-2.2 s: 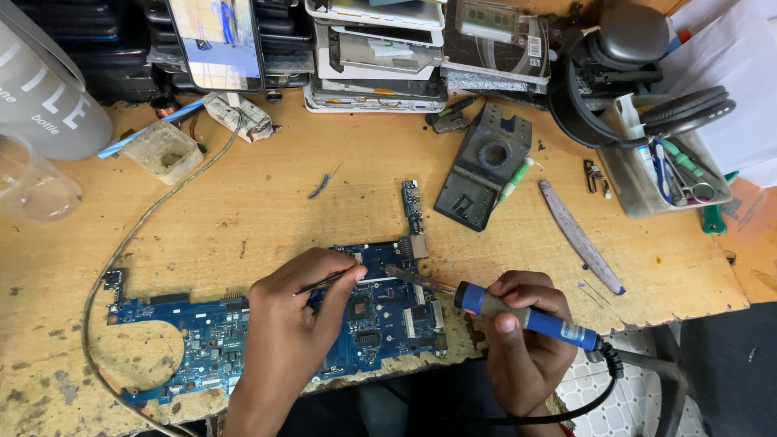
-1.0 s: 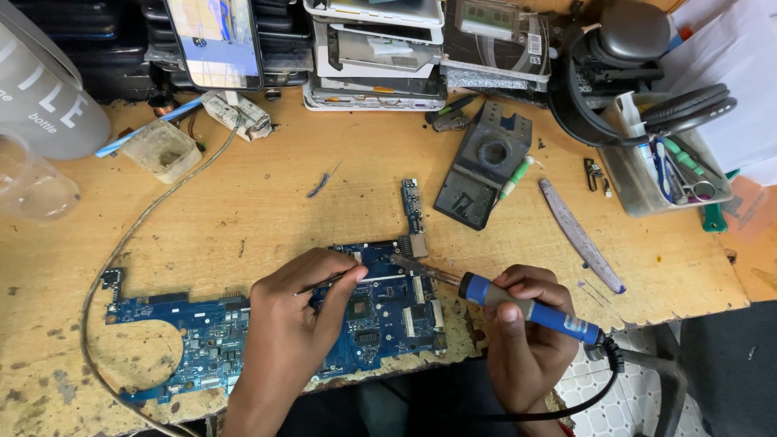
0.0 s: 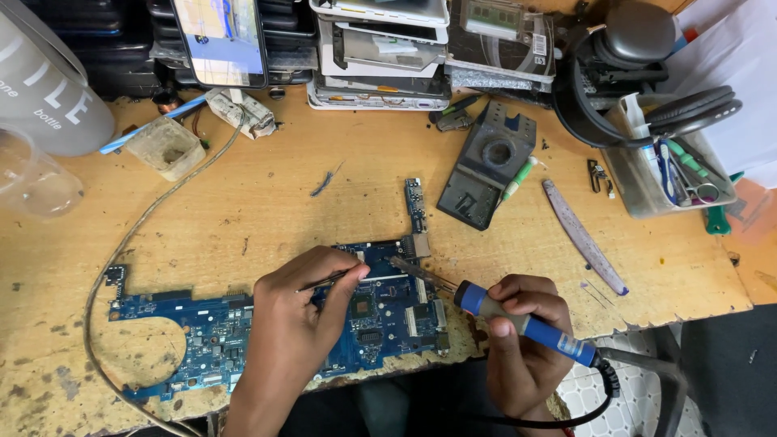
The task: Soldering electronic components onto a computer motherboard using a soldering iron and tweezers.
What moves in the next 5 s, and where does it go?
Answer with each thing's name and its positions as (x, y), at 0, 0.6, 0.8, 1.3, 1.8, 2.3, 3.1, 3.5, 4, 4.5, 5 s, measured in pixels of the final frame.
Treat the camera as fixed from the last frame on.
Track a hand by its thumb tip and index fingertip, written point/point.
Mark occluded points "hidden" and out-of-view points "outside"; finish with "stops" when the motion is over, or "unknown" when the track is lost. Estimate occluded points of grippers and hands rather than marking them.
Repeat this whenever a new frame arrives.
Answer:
blue and grey soldering iron: (497, 310) (498, 308) (497, 308) (496, 309) (496, 308) (497, 308) (502, 297) (502, 291) (501, 285) stops
right hand: (502, 317)/(509, 312) (503, 317)/(511, 311) (502, 317)/(509, 311) (500, 317)/(508, 311) (500, 317)/(509, 311) (501, 314)/(510, 309) (505, 295)/(521, 295) (506, 283)/(516, 289) (511, 275)/(515, 282) (519, 270)/(518, 279) (520, 269)/(519, 283)

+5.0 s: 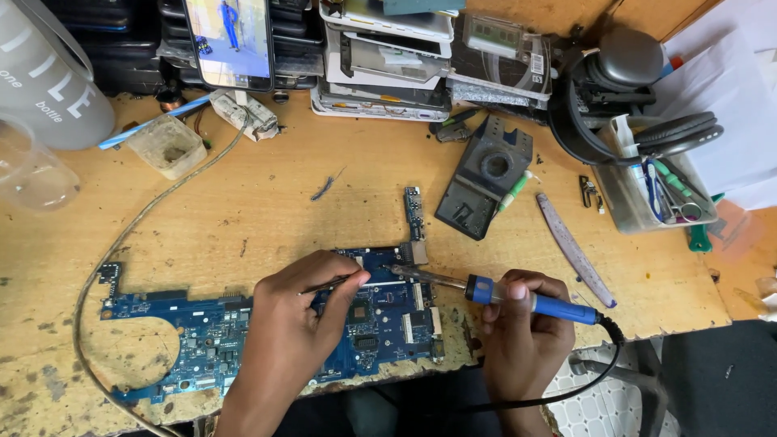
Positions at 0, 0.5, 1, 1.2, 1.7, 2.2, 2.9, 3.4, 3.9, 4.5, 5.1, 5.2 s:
right hand: (516, 281)/(514, 294) (515, 284)/(515, 293) (517, 284)/(518, 293) (517, 284)/(516, 293) (515, 283)/(516, 292) (515, 284)/(515, 291) (519, 285)/(518, 294) (518, 288)/(515, 294) (512, 298)/(518, 297) (511, 300)/(517, 298) (512, 308)/(515, 303) (513, 310)/(518, 304)

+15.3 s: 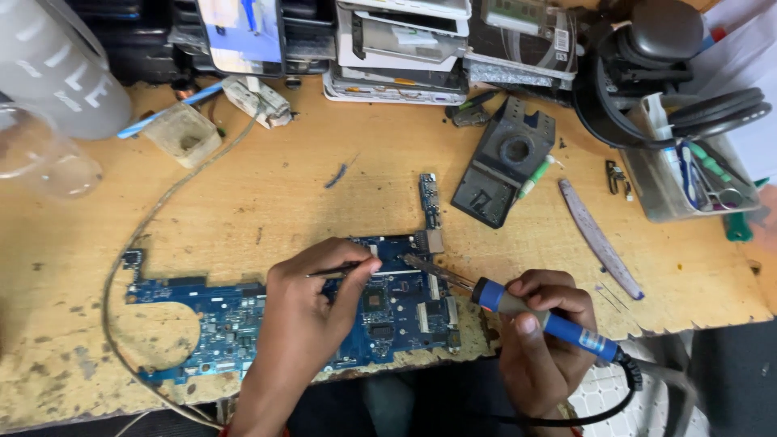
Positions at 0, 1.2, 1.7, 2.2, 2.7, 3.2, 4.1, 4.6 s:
right hand: (526, 316)/(534, 308) (534, 312)/(543, 308) (530, 310)/(539, 305) (524, 306)/(534, 300) (528, 305)/(537, 300) (529, 304)/(538, 300) (530, 299)/(536, 297) (529, 296)/(537, 293)

